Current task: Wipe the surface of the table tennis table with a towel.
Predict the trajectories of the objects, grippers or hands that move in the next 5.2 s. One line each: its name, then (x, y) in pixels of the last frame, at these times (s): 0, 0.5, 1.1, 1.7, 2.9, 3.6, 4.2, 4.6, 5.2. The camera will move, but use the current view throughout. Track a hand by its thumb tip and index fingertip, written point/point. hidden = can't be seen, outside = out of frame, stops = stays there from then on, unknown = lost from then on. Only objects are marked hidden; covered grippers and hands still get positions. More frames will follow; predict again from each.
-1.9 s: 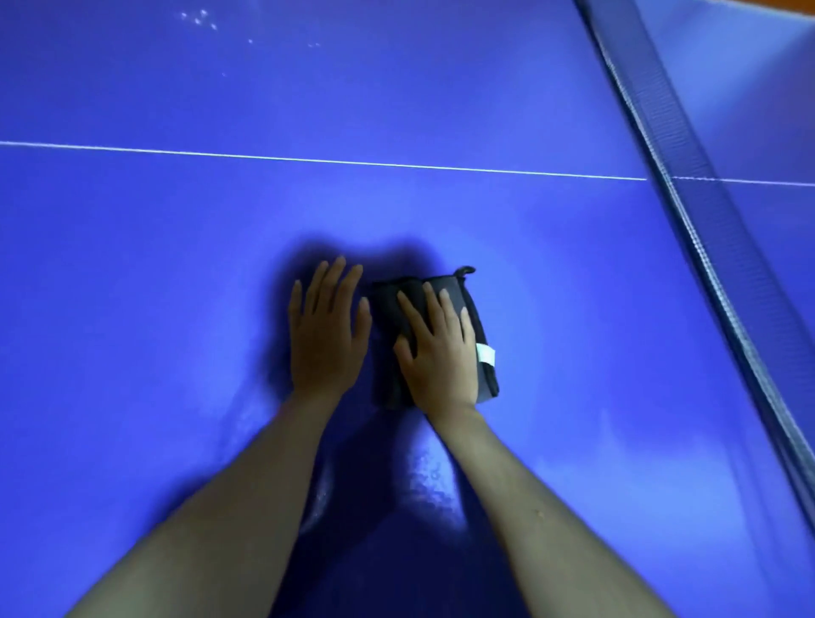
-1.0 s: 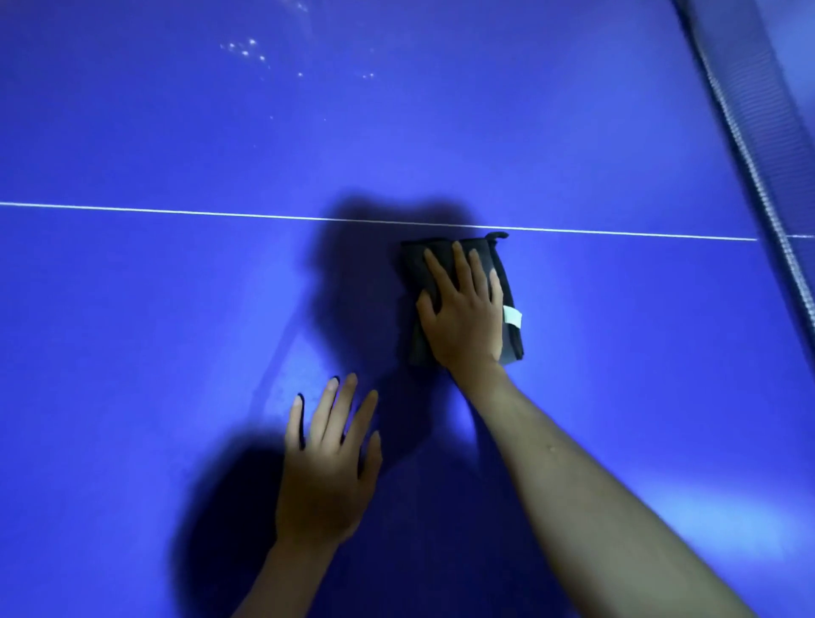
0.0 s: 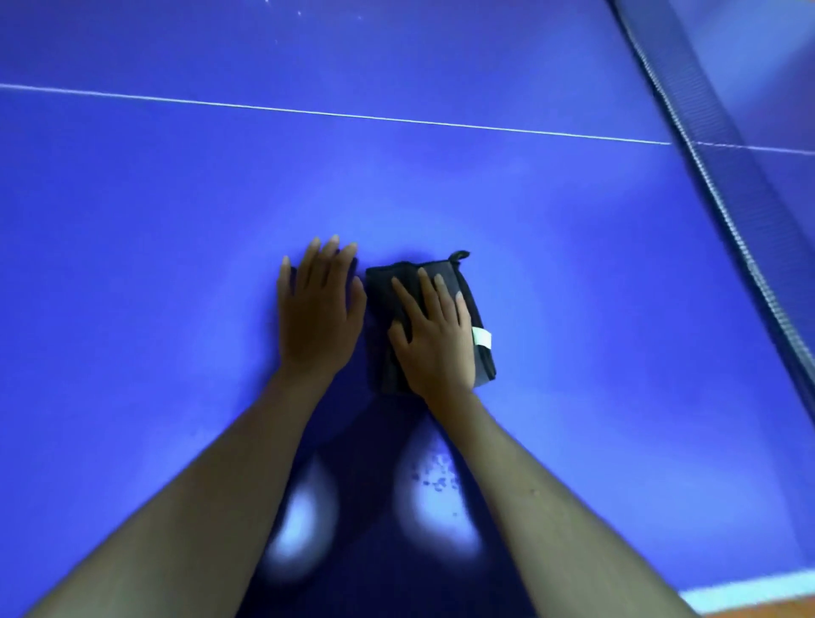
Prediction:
dark grey folded towel: (428, 326) (441, 524) (498, 549) (508, 359) (595, 424) (612, 444) (670, 529) (656, 392) (692, 466)
left hand: (351, 281)/(347, 252) (341, 435)/(335, 393) (370, 481)/(363, 436) (385, 450)/(386, 411) (481, 461)/(473, 423) (488, 458)/(474, 417) (554, 481)/(541, 442) (549, 476)/(534, 433) (554, 472)/(530, 432)
right hand: (398, 323)/(403, 283) (406, 523)/(407, 463) (458, 535)/(463, 474) (476, 350)/(478, 309) (558, 409)/(566, 366) (579, 434)/(578, 387) (631, 518)/(634, 461) (623, 381)/(623, 339) (660, 456)/(656, 408)

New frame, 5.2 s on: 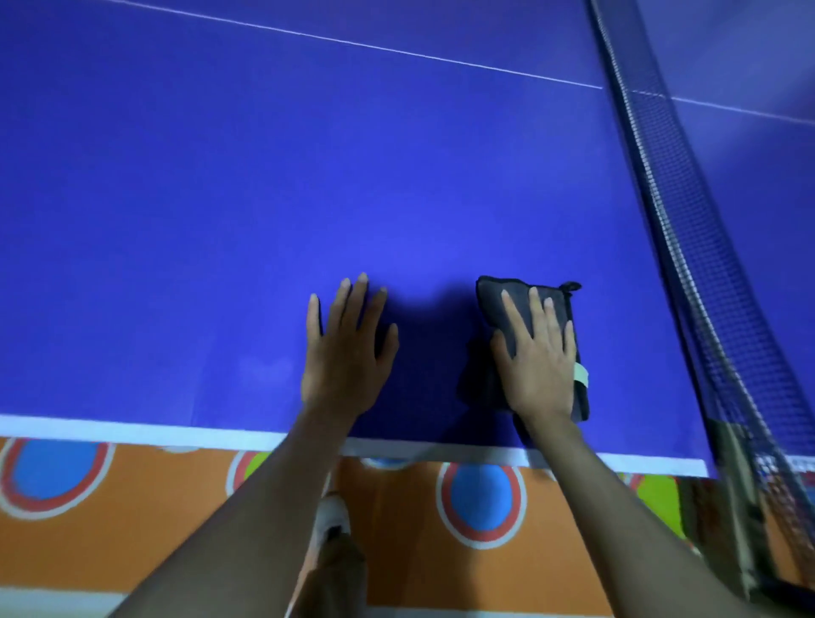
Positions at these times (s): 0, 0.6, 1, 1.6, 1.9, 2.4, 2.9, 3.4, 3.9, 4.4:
dark grey folded towel: (532, 348) (573, 384) (581, 282) (603, 428) (619, 382) (625, 288) (666, 428) (658, 400) (645, 341) (589, 408)
left hand: (386, 326)/(374, 292) (459, 328)/(455, 297) (458, 326)/(451, 294) (463, 328)/(447, 301) (462, 327)/(447, 291) (457, 329)/(450, 289) (454, 327)/(445, 292) (459, 329)/(455, 289) (464, 329)/(453, 294) (440, 316)/(439, 291)
right hand: (501, 335)/(511, 297) (535, 364)/(552, 324) (551, 268)/(564, 235) (579, 410)/(593, 369) (581, 355)/(601, 326) (598, 269)/(614, 243) (639, 406)/(657, 376) (624, 375)/(644, 343) (616, 321)/(632, 289) (557, 378)/(584, 350)

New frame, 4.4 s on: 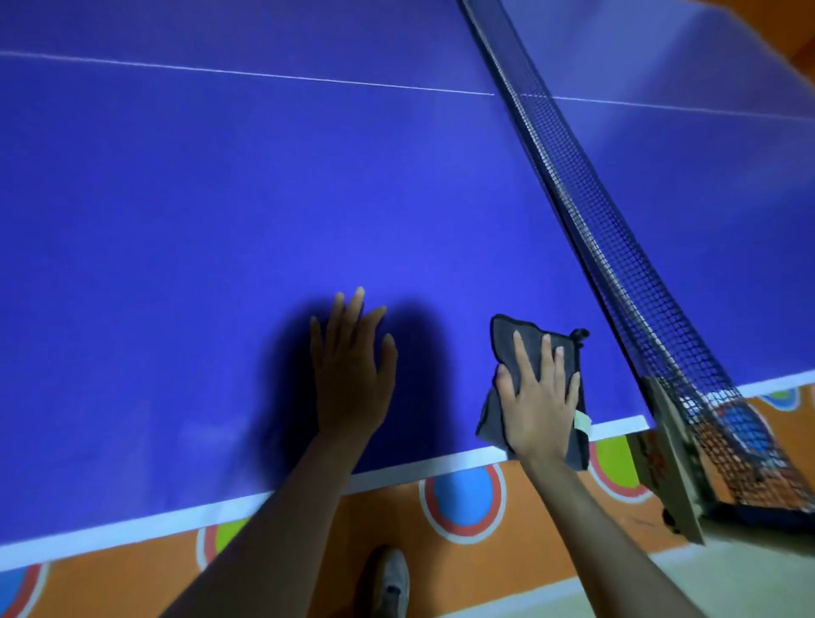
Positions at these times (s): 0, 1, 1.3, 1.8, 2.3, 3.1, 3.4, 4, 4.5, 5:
dark grey folded towel: (536, 391) (174, 466) (377, 436) (168, 457) (291, 429) (608, 370) (579, 329) (306, 348) (260, 312) (482, 279)
left hand: (384, 336)/(379, 312) (12, 422)/(38, 388) outside/(6, 409) outside/(8, 420) (143, 419)/(148, 377) (425, 338)/(414, 313) (366, 317)/(358, 291) (129, 310)/(130, 279) (126, 276)/(133, 249) (333, 254)/(333, 230)
right hand: (504, 370)/(522, 338) (119, 464)/(130, 404) (343, 420)/(368, 369) (115, 446)/(145, 388) (257, 418)/(263, 370) (578, 355)/(584, 317) (554, 313)/(556, 283) (272, 340)/(285, 297) (234, 301)/(234, 263) (459, 268)/(462, 237)

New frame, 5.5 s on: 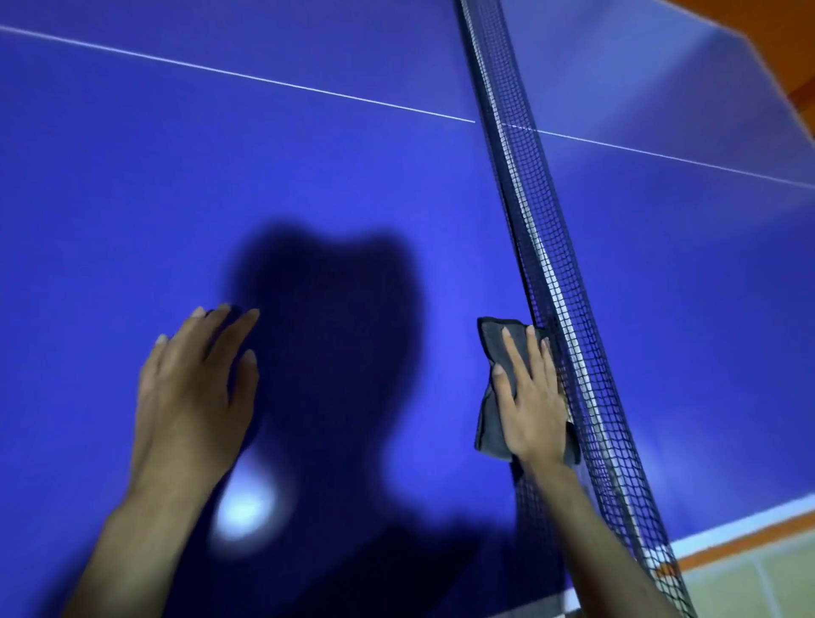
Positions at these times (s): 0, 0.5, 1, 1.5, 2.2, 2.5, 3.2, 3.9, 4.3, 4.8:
dark grey folded towel: (525, 390) (322, 364) (43, 353) (255, 303) (513, 291) (465, 279) (117, 253) (347, 230) (463, 228) (479, 166)
left hand: (242, 355)/(245, 314) (4, 347)/(18, 296) outside (19, 276)/(38, 235) (235, 232)/(237, 197) (195, 235)/(196, 202) outside (129, 197)/(144, 181) (239, 173)/(245, 161) (239, 160)/(244, 151)
right hand: (500, 366)/(509, 330) (290, 342)/(312, 299) outside/(16, 279) (230, 290)/(239, 239) (490, 273)/(501, 242) (441, 259)/(454, 229) (78, 233)/(99, 187) (326, 211)/(339, 178) (443, 209)/(456, 184) (458, 148)/(467, 125)

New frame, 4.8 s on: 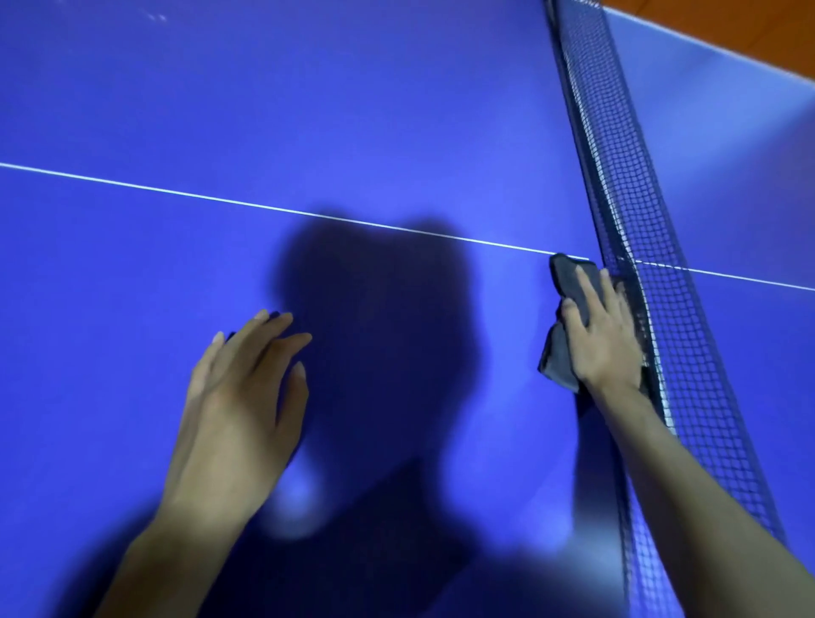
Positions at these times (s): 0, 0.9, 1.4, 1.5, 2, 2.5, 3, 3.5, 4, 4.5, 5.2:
dark grey folded towel: (596, 327) (235, 299) (181, 352) (261, 359) (561, 415) (554, 435) (304, 440) (17, 521) outside outside outside
left hand: (293, 369)/(302, 340) outside outside outside (217, 433)/(240, 392) (96, 481)/(141, 423) outside outside outside outside outside
right hand: (569, 302)/(581, 270) (194, 280)/(206, 231) (148, 337)/(168, 279) (229, 337)/(250, 284) (536, 389)/(557, 351) (530, 402)/(555, 363) (261, 409)/(311, 351) outside/(22, 410) outside outside outside

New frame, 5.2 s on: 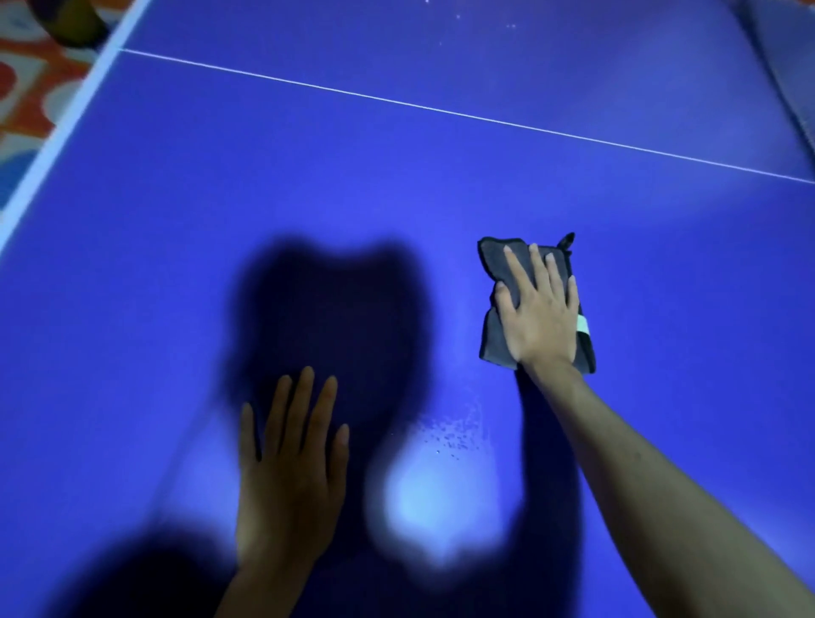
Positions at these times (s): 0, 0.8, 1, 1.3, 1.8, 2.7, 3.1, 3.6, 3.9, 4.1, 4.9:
dark grey folded towel: (535, 306) outside (459, 577) (458, 402) (436, 379) (360, 422) (372, 309) (265, 508) outside (206, 549) (226, 340)
left hand: (335, 431)/(318, 381) (249, 463)/(250, 416) (231, 459)/(229, 411) (230, 457)/(231, 404) (236, 459)/(233, 402) (130, 427)/(138, 376) (142, 427)/(151, 376) (110, 439)/(136, 385) (0, 429)/(25, 379) outside/(1, 373) (28, 415)/(24, 362)
right hand: (506, 286)/(515, 250) (417, 613)/(438, 546) (422, 542)/(442, 481) (426, 380)/(444, 333) (401, 363)/(417, 316) (326, 397)/(348, 348) (338, 286)/(358, 246) (221, 485)/(252, 423) (152, 598)/(193, 525) (173, 512)/(211, 448) (185, 318)/(218, 272)

